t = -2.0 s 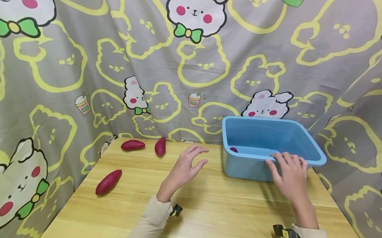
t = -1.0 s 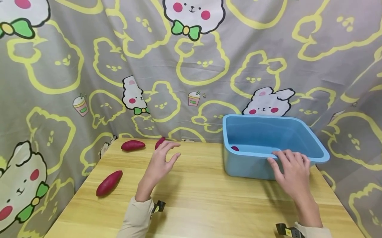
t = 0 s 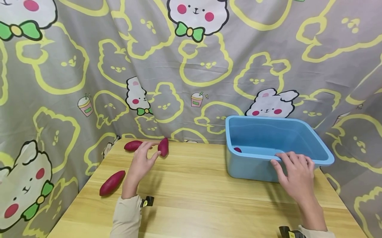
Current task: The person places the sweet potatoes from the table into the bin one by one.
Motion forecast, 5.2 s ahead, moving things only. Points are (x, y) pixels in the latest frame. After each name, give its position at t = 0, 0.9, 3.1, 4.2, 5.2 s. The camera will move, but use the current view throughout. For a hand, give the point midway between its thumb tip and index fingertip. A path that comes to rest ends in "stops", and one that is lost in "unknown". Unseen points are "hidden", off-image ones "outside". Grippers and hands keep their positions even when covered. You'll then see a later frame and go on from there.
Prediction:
purple sweet potato: (112, 183) (112, 183) (115, 180) (118, 162) (128, 143)
left hand: (159, 149) (139, 156) (118, 179) (121, 161) (131, 143)

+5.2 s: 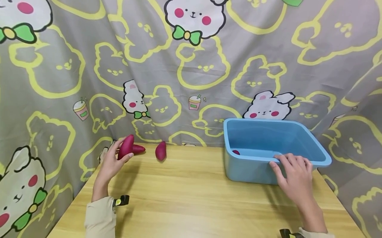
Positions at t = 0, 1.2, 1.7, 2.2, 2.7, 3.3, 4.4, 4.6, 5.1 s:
purple sweet potato: (126, 147) (127, 143) (133, 142) (137, 141) (143, 139) (149, 140) (157, 138) (159, 137) (163, 137)
left hand: (128, 147) (129, 143) (135, 141) (140, 139) (146, 138) (151, 138) (160, 137) (162, 137) (166, 136)

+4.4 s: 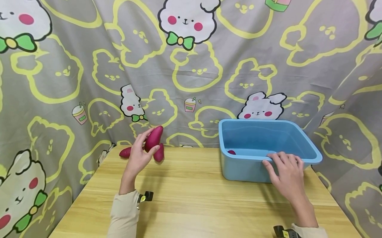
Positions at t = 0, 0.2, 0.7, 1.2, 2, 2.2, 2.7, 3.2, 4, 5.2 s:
purple sweet potato: (153, 139) (155, 138) (159, 138) (164, 137) (173, 135) (176, 135) (182, 136) (187, 135) (196, 136) (209, 137)
left hand: (156, 139) (158, 138) (162, 137) (167, 136) (177, 134) (179, 134) (186, 135) (191, 134) (201, 135) (214, 136)

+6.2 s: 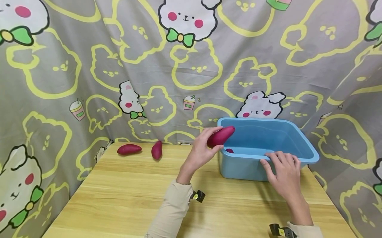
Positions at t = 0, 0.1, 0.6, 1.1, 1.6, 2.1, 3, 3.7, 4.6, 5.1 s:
purple sweet potato: (220, 137) (221, 137) (228, 138) (235, 139) (240, 141) (243, 142) (241, 149) (244, 151) stops
left hand: (224, 138) (225, 138) (230, 138) (237, 140) (242, 142) (246, 142) (247, 146) (236, 144) (201, 139) (183, 134)

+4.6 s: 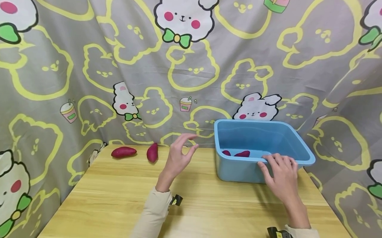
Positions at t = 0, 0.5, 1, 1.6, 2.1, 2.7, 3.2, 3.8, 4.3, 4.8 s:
purple sweet potato: (152, 153) (152, 153) (152, 153) (152, 153) (152, 153) (155, 150) (156, 151) (157, 151) (157, 148) (156, 146)
left hand: (199, 141) (180, 136) (168, 136) (160, 139) (158, 144) (156, 149) (155, 152) (155, 152) (155, 149) (154, 147)

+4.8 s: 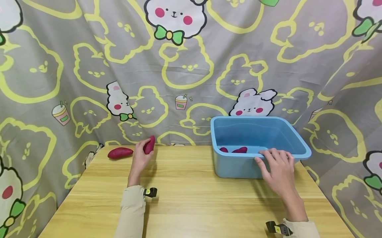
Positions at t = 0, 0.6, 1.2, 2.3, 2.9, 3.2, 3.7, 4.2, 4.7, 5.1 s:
purple sweet potato: (149, 145) (150, 142) (152, 139) (161, 137) (167, 137) (171, 137) (180, 138) (188, 137) (196, 136) (204, 135)
left hand: (150, 146) (151, 143) (154, 140) (164, 138) (170, 137) (174, 136) (182, 138) (191, 138) (199, 137) (207, 135)

